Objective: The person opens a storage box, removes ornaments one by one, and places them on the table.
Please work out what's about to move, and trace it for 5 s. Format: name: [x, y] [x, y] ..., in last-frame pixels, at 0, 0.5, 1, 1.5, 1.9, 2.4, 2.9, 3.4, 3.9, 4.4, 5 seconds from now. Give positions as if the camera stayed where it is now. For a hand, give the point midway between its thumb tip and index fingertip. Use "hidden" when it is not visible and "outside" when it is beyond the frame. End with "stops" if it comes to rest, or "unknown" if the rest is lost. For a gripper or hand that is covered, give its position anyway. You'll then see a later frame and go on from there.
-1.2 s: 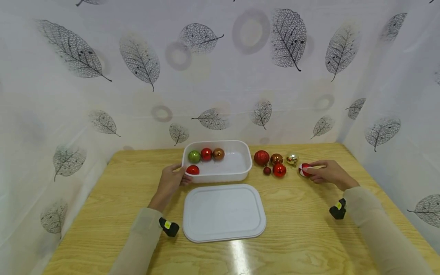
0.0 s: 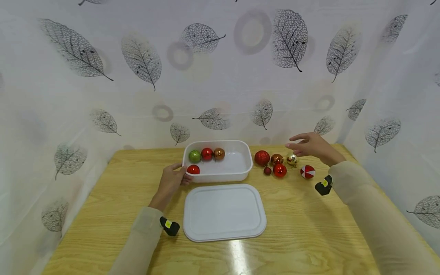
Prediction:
shiny copper ornament: [219, 154] [219, 154] [219, 154] [219, 154] [219, 154] [219, 154] [219, 153] [222, 153] [224, 151] [231, 147] [245, 144]
right hand: [288, 143] [255, 143] [235, 149] [222, 154] [220, 154] [219, 154] [218, 154] [220, 155] [222, 152] [229, 148] [244, 145]

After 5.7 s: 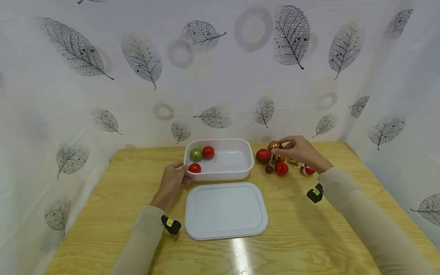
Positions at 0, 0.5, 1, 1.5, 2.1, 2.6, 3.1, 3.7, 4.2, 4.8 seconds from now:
shiny copper ornament: [274, 147] [291, 157] [296, 165] [296, 174] [295, 177] [291, 179] stops
right hand: [274, 148] [290, 156] [296, 166] [296, 174] [296, 176] [299, 172] [291, 158] [259, 150] [234, 155] [214, 163]

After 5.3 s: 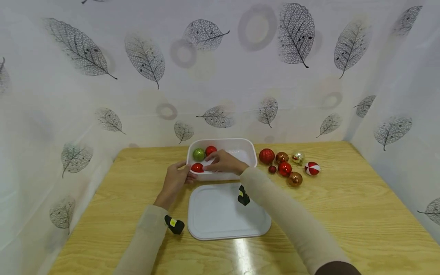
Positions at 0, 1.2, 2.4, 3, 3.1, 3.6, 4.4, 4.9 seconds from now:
shiny red ornament: [197, 169] [197, 168] [210, 159] [230, 148] [235, 146] [259, 147] [274, 167] [274, 179]
right hand: [204, 166] [197, 169] [209, 158] [230, 147] [235, 146] [259, 146] [275, 166] [275, 177]

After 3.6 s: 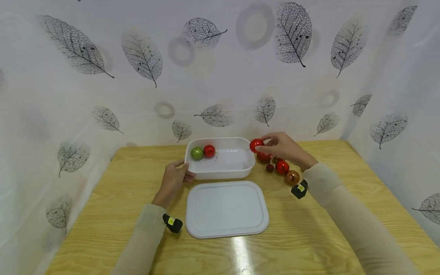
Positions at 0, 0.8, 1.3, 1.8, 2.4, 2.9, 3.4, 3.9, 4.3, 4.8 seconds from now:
shiny red ornament: [256, 146] [271, 166] [271, 177] [269, 182] stops
right hand: [256, 145] [272, 165] [272, 176] [269, 181] [271, 174] [257, 159] [228, 156] [215, 154] [212, 152] [210, 151]

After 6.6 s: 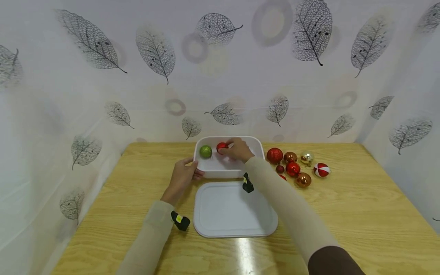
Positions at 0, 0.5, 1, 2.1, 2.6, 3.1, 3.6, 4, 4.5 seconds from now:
shiny red ornament: [222, 148] [229, 146] [235, 143] [262, 142] [285, 149] [305, 157] [319, 166] [322, 174] [322, 180]
right hand: [222, 148] [228, 145] [235, 143] [263, 142] [286, 148] [306, 156] [321, 164] [324, 172] [323, 178]

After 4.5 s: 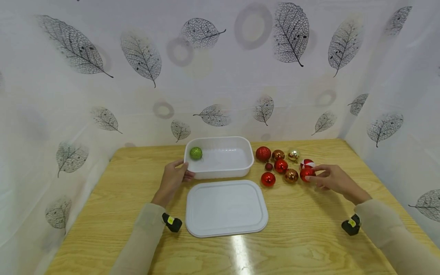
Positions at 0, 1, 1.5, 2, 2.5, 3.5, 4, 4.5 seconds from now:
right hand: [308, 174] [310, 177] [311, 167] [294, 155] [257, 154] [212, 156] [204, 155] [200, 153]

